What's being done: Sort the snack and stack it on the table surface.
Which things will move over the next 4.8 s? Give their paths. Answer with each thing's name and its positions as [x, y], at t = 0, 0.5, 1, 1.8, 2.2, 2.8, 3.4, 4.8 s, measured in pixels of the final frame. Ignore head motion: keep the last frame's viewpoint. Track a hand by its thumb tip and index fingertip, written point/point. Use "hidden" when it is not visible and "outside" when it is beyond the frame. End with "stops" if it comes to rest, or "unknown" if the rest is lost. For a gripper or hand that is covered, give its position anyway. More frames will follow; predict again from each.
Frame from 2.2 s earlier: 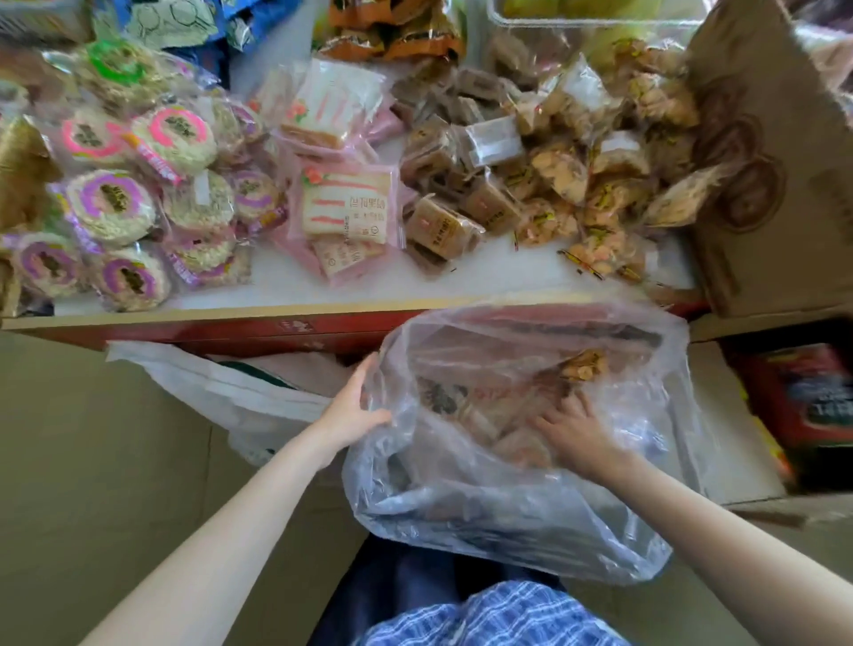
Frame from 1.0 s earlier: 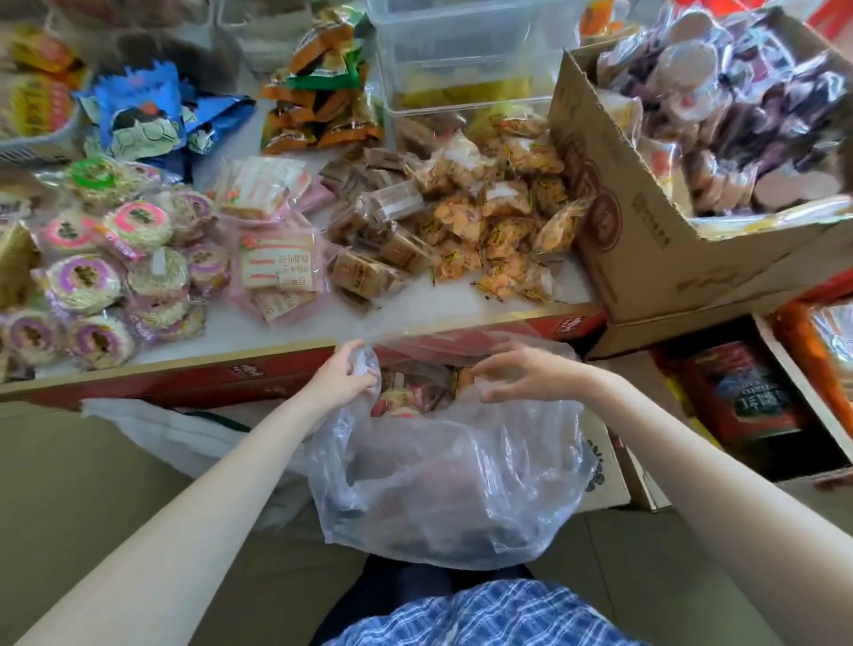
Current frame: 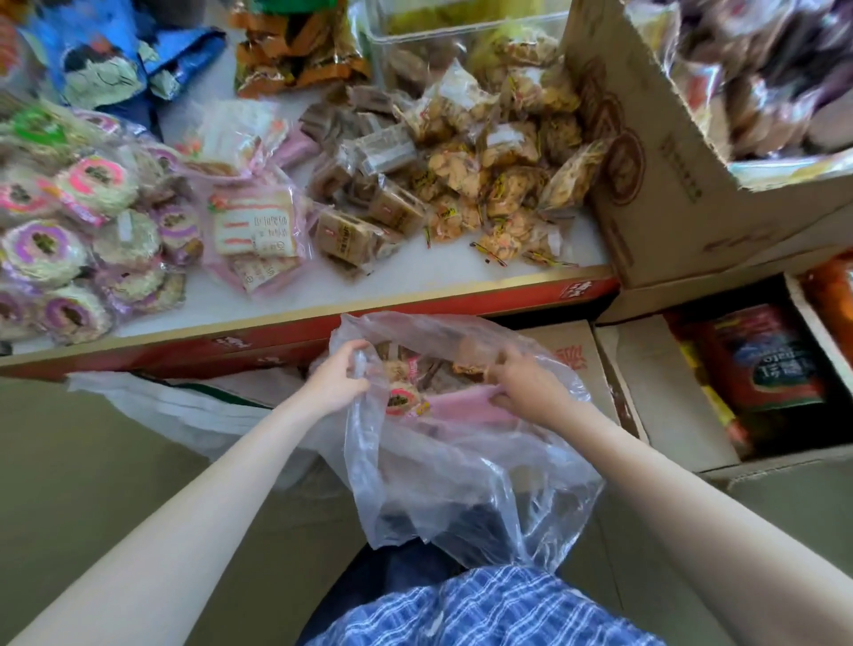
clear plastic bag: [460, 446] [448, 436] [437, 430] [437, 451] [433, 447] [440, 436] [440, 436] [415, 435]
pink sandwich cake packet: [467, 406] [330, 187] [182, 113] [177, 134] stops
round rice cake with purple label: hidden hidden hidden hidden [440, 404] [260, 261] [186, 296] [135, 308]
left hand: [367, 382]/[367, 339] [297, 352]/[290, 322] [248, 344]/[247, 304] [294, 364]/[309, 357] [300, 365]/[316, 355] [231, 345]/[233, 336] [159, 346]/[147, 318] [289, 372]/[292, 353]
right hand: [494, 388]/[492, 377] [365, 191]/[375, 190] [264, 161]/[276, 147] [432, 381]/[420, 383] [447, 379]/[449, 383] [298, 232]/[298, 232] [207, 293]/[206, 272] [386, 409]/[371, 386]

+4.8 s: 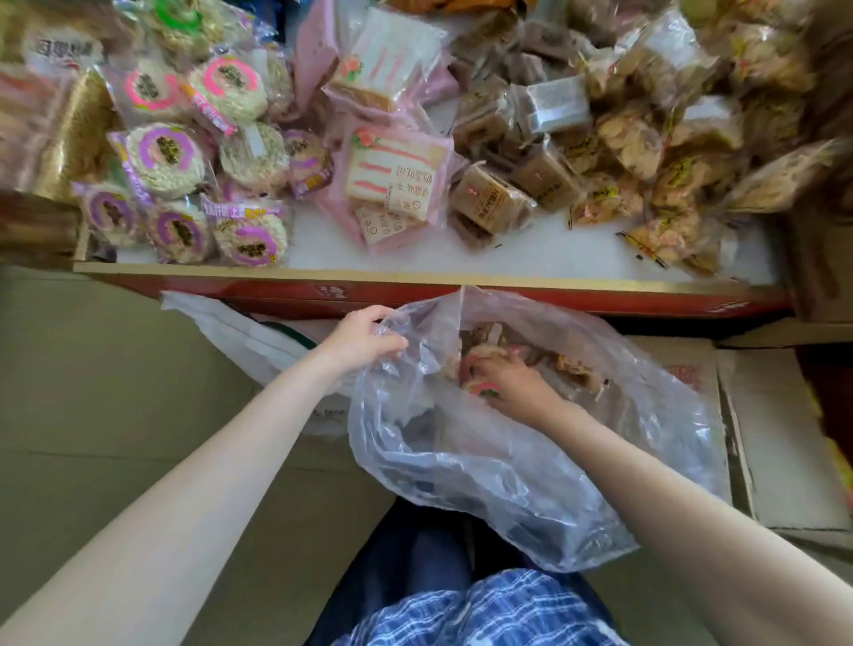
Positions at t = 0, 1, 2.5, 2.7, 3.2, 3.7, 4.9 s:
clear plastic bag: [526, 433] [445, 392] [514, 426] [516, 429] [497, 394] [497, 394] [531, 428]
round rice cake with pink label: [485, 373] [210, 80] [146, 25] stops
round rice cake with purple label: hidden hidden [458, 350] [509, 371] [340, 198] [91, 102] [100, 126]
left hand: [407, 340]/[408, 318] [197, 213]/[185, 182] [380, 311]/[375, 284] [405, 313]/[403, 288] [230, 256]/[222, 233] [132, 209]/[60, 169] [398, 320]/[418, 294]
right hand: [484, 394]/[467, 365] [225, 43]/[235, 50] [474, 355]/[486, 348] [517, 360]/[522, 338] [341, 168]/[363, 165] [71, 89]/[106, 88] [510, 372]/[505, 353]

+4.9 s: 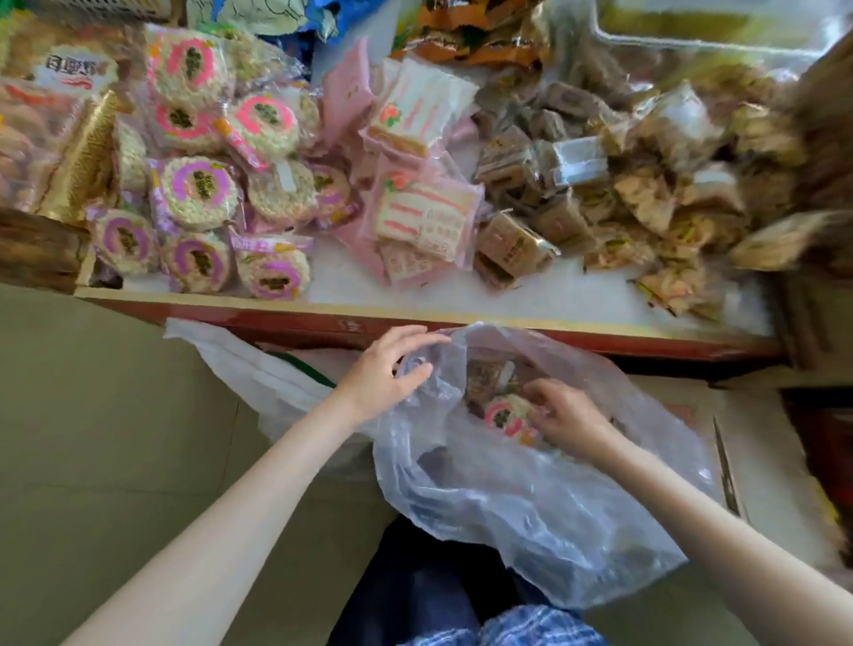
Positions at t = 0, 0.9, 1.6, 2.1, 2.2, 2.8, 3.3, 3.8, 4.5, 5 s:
clear plastic bag: [540, 466] [496, 441] [496, 441] [496, 441] [496, 441] [496, 441] [496, 441] [532, 472] [554, 470] [467, 397]
round rice cake with pink label: [510, 420] [336, 226] [169, 148] [168, 136] [168, 136] [161, 98] stops
round rice cake with orange label: hidden hidden hidden hidden hidden hidden hidden [485, 386] [535, 409] [289, 176]
left hand: [427, 362]/[449, 336] [262, 285]/[258, 250] [211, 260]/[167, 212] [237, 244]/[198, 181] [238, 234]/[196, 172] [221, 197]/[177, 122] [205, 216]/[173, 155] [429, 395]/[428, 347] [429, 362]/[429, 332] [247, 276]/[249, 250]
right hand: [528, 412]/[522, 393] [370, 203]/[385, 204] [269, 171]/[246, 145] [348, 209]/[323, 183] [342, 211]/[315, 179] [276, 163]/[195, 114] [295, 170]/[217, 117] [546, 392]/[520, 373] [537, 404]/[528, 381] [327, 193]/[321, 161]

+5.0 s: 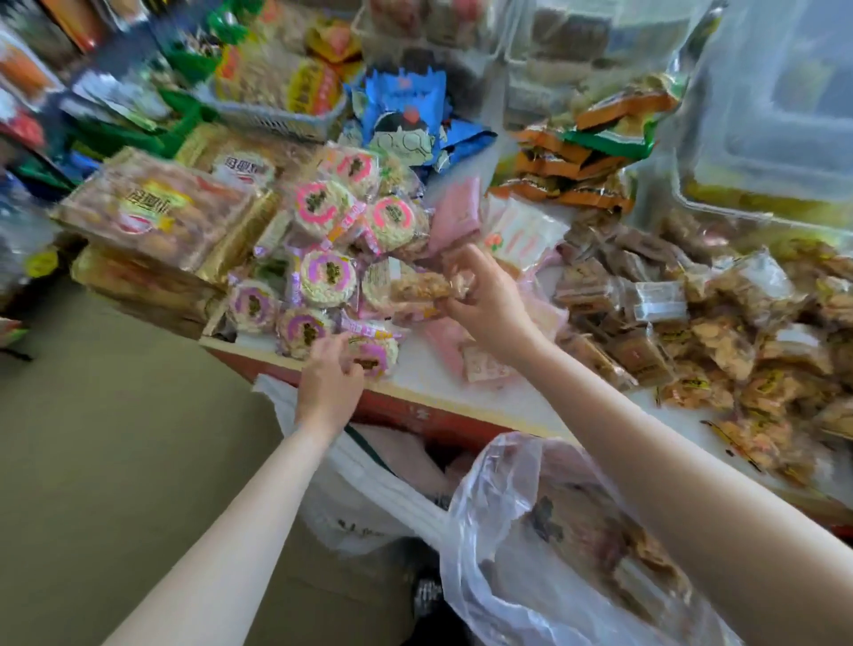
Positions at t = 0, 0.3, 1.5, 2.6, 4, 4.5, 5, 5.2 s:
clear plastic bag: [573, 559] [573, 559] [662, 622] [653, 635] outside outside outside outside
round rice cake with orange label: [420, 288] [327, 134] [344, 165] stops
small brown cake packet: hidden hidden [631, 568] [644, 424] [610, 418] stops
clear packet of golden crackers: hidden hidden [681, 570] [681, 570] [670, 627] [849, 566] outside outside
left hand: [352, 356]/[357, 333] [318, 313]/[317, 264] [526, 479]/[557, 441] [526, 453]/[533, 417] [604, 507]/[637, 474] outside outside outside
right hand: [442, 303]/[444, 277] [358, 152]/[347, 130] [646, 596]/[627, 546] [663, 442]/[653, 413] [680, 636]/[646, 590] outside outside outside

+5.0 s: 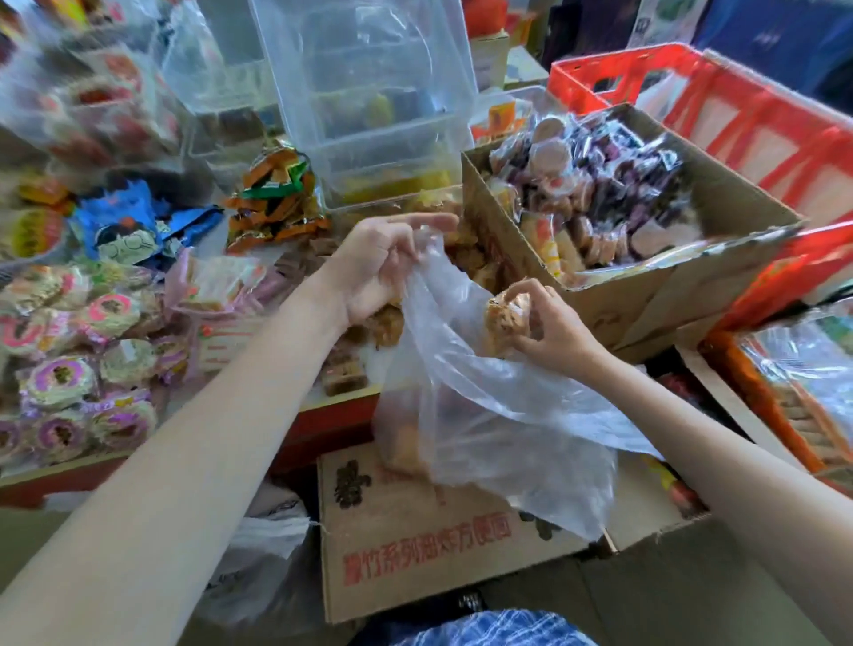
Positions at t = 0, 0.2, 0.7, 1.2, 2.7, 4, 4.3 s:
clear plastic bag: [493, 406] [493, 427] [467, 444] [437, 450] [466, 491] [454, 436] [407, 448]
clear packet of golden crackers: [507, 321] [495, 337] [415, 342] [315, 332] [414, 221] stops
left hand: [408, 262]/[443, 235] [391, 341]/[421, 322] [344, 415]/[353, 412] [247, 393]/[264, 388] [339, 446]/[345, 443] [417, 451]/[426, 432] [332, 455]/[344, 432]
right hand: [508, 343]/[503, 305] [495, 360]/[493, 320] [420, 360]/[415, 323] [321, 347]/[313, 313] [443, 467]/[425, 434] [463, 447]/[460, 362] [458, 388]/[445, 346]

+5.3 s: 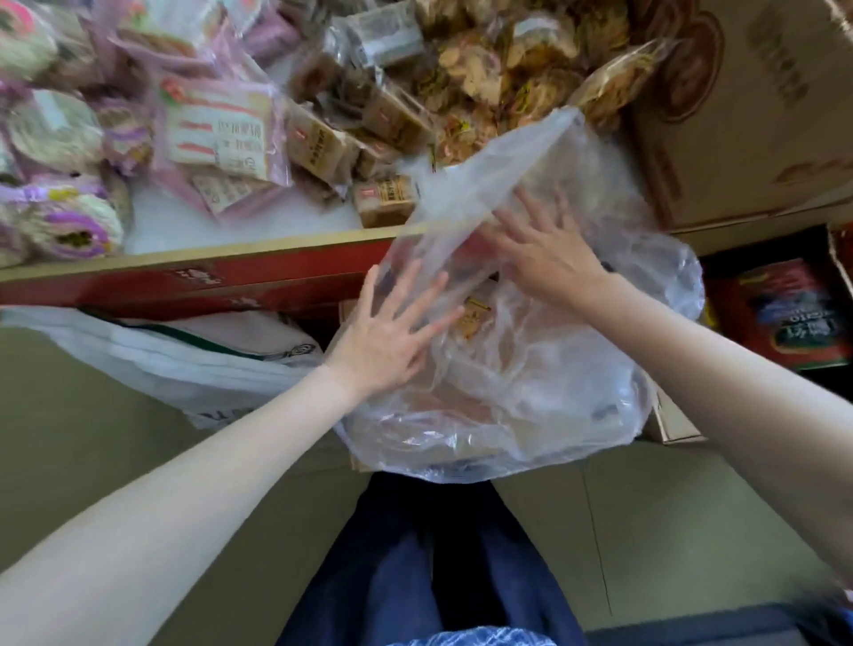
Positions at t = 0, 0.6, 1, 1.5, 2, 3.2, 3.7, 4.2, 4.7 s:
clear plastic bag: [513, 326] [476, 335] [472, 367] [472, 353] [496, 340] [504, 348] [499, 351] [498, 380] [499, 376]
clear packet of golden crackers: [471, 316] [448, 317] [449, 344] [457, 318] outside outside stops
small brown cake packet: hidden hidden hidden hidden [462, 304] [462, 329] [460, 319] [504, 274] [369, 67]
left hand: [420, 347]/[450, 300] [394, 336]/[375, 323] [412, 332]/[392, 334] [394, 324]/[426, 255] [391, 304]/[414, 237] [414, 292]/[439, 233] [395, 307]/[417, 254] [382, 313]/[406, 260] [306, 282]/[296, 221]
right hand: [515, 262]/[481, 219] [478, 342]/[452, 316] [484, 389]/[465, 364] [490, 315]/[490, 312] outside [486, 353]/[447, 338] [477, 330]/[471, 304] [522, 269]/[542, 243] [393, 71]/[403, 74]

